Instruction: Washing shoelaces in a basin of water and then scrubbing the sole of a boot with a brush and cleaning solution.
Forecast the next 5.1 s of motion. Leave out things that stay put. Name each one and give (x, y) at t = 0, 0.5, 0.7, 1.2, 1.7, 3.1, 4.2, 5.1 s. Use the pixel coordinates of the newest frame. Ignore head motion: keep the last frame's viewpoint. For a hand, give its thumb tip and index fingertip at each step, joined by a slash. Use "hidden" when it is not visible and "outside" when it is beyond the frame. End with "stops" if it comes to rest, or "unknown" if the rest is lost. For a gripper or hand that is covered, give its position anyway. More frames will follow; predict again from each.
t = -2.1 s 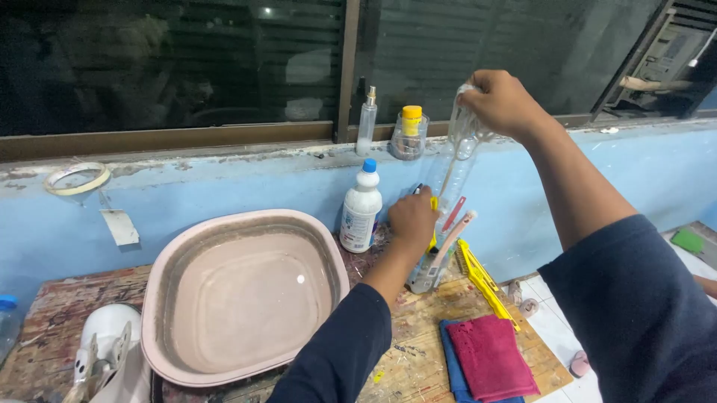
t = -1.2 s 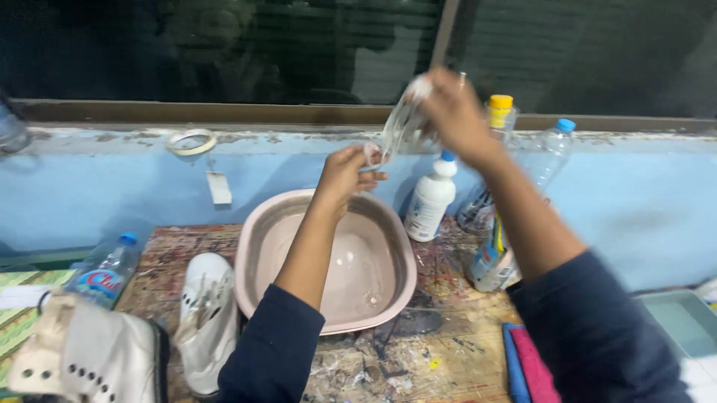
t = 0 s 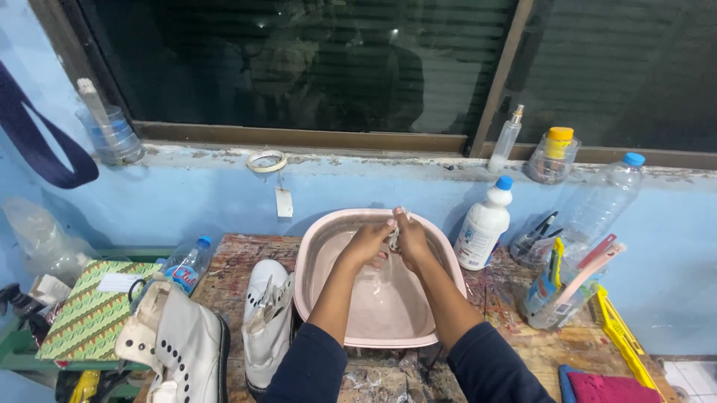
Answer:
white shoelaces: (394, 233) (391, 227) (402, 218) (410, 217) (392, 238) (403, 235) (385, 236) (386, 249)
left hand: (397, 219)/(391, 230) (386, 234)/(384, 231) (403, 229)/(377, 214) (369, 241)/(367, 243) (395, 233)/(390, 236) (394, 231)/(397, 220) (383, 236)/(387, 224) (377, 252)/(378, 249)
right hand: (397, 210)/(392, 223) (384, 217)/(381, 227) (405, 199)/(397, 218) (411, 210)/(409, 198) (386, 220)/(378, 227) (417, 206)/(408, 227) (382, 234)/(376, 217) (382, 251)/(383, 249)

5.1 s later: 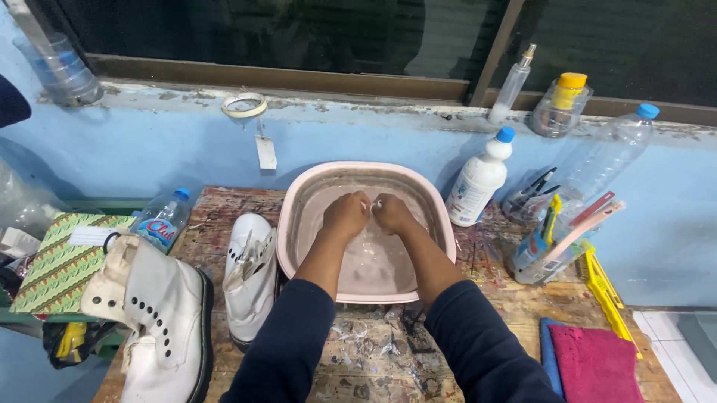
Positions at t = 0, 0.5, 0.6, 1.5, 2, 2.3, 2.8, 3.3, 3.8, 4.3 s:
white shoelaces: (375, 206) (370, 208) (366, 212) (367, 210) (368, 210) (364, 218) (359, 206) (362, 223) (374, 213) (376, 196)
left hand: (367, 209)/(367, 206) (357, 220)/(359, 219) (355, 217)/(355, 214) (360, 203)/(359, 210) (359, 206)/(350, 209) (362, 214)/(353, 216) (365, 206)/(365, 216) (359, 231)/(347, 227) (364, 189)/(372, 200) (354, 175)/(351, 176)
right hand: (372, 208)/(373, 207) (368, 201)/(372, 202) (362, 207)/(371, 206) (366, 214)/(370, 201) (355, 217)/(361, 213) (349, 245)/(366, 212) (349, 241)/(358, 205) (363, 245)/(366, 223) (362, 216)/(366, 208) (372, 186)/(371, 192)

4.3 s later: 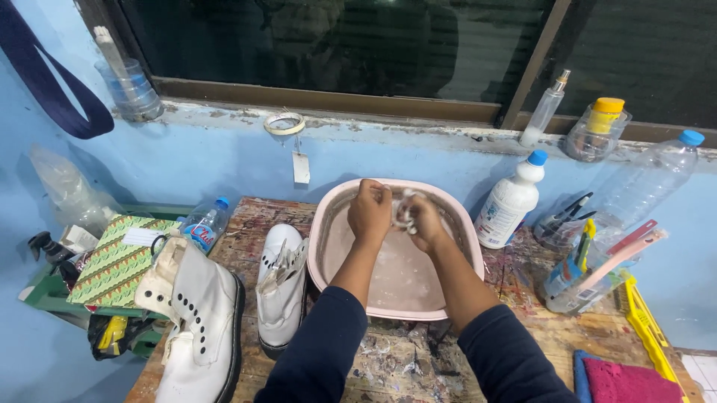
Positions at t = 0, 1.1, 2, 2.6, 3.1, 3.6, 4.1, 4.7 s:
white shoelaces: (404, 212) (402, 216) (394, 209) (388, 207) (372, 198) (405, 236) (409, 212) (410, 214)
left hand: (385, 190)/(381, 190) (402, 227)/(402, 224) (395, 180)/(393, 195) (383, 188)/(390, 196) (375, 196)/(370, 202) (408, 249)/(399, 239) (420, 204)/(414, 200) (397, 187)/(399, 187)
right hand: (401, 201)/(400, 207) (400, 211)/(403, 211) (383, 221)/(391, 189) (412, 204)/(399, 177) (416, 219)/(410, 206) (414, 233)/(412, 224) (425, 191)/(392, 209) (417, 191)/(414, 202)

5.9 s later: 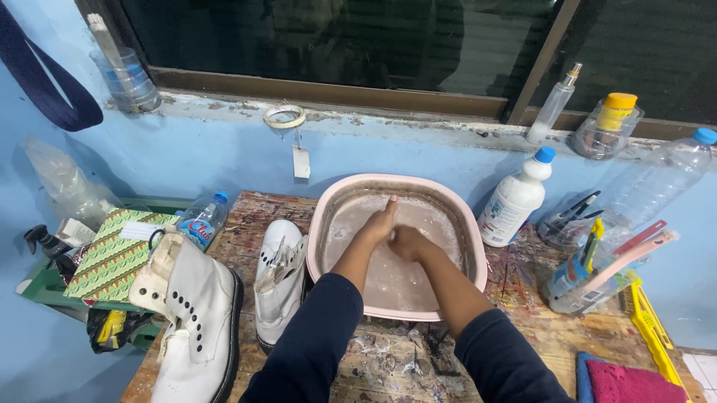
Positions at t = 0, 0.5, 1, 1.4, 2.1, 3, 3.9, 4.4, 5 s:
white shoelaces: (392, 234) (386, 201) (412, 207) (412, 203) (408, 205) (416, 207) (440, 238) (429, 227) (413, 245)
left hand: (396, 194)/(390, 216) (382, 173)/(406, 189) (415, 185)/(418, 185) (415, 187)/(400, 174) (411, 202)/(407, 193) (406, 201)/(416, 192) (429, 251)/(428, 238) (437, 235)/(421, 242) (420, 228)/(417, 243)
right hand: (386, 245)/(391, 240) (389, 220)/(390, 195) (404, 189)/(413, 194) (400, 193)/(400, 198) (394, 206)/(398, 203) (403, 217)/(405, 204) (438, 261)/(431, 219) (433, 213)/(425, 214) (422, 244)/(429, 238)

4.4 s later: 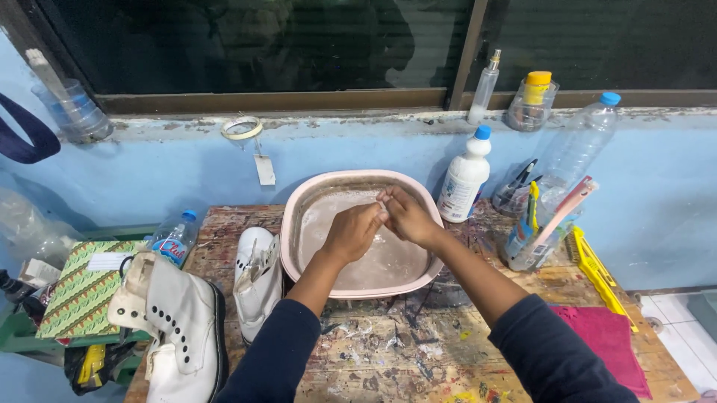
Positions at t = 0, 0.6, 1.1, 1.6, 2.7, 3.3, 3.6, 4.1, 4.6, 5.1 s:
white shoelaces: (382, 209) (371, 229) (399, 219) (394, 223) (390, 214) (371, 216) (442, 193) (464, 240) stops
white boot with black sole: (258, 280) (258, 280) (258, 280) (258, 280) (258, 280) (258, 280) (258, 280) (258, 280) (258, 280) (242, 305)
left hand: (388, 214)/(377, 224) (376, 212)/(375, 226) (391, 227)/(401, 206) (391, 223)/(382, 223) (384, 217)/(381, 225) (371, 207)/(369, 222) (368, 225)/(361, 218) (370, 175)/(361, 167) (274, 301)/(249, 277) (210, 284)/(203, 282)
right hand: (384, 196)/(378, 199) (376, 225)/(382, 218) (394, 211)/(397, 220) (390, 214)/(387, 224) (389, 214)/(377, 208) (369, 209)/(377, 207) (428, 190)/(432, 179) (445, 234)/(452, 207) (474, 348)/(480, 340) outside/(535, 395)

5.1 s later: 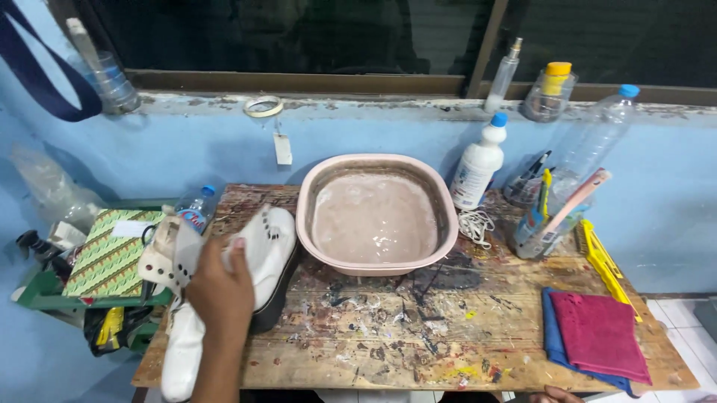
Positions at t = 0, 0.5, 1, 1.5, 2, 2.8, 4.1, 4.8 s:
white boot with black sole: (264, 263) (236, 314) (314, 215) (315, 170) (282, 163) (299, 165) (325, 162) (323, 159)
left hand: (238, 240)/(230, 239) (163, 282)/(164, 290) (177, 239)/(189, 245) (220, 193)/(228, 193) (258, 161)/(270, 143) (268, 151)/(270, 160) (317, 140)/(303, 162) (334, 197)/(301, 171)
right hand: (529, 388)/(535, 375) (511, 391)/(511, 375) (388, 291)/(414, 223) (331, 209)/(368, 154) (305, 219)/(329, 157) (399, 217)/(397, 198) (369, 46)/(364, 63) (392, 187)/(390, 201)

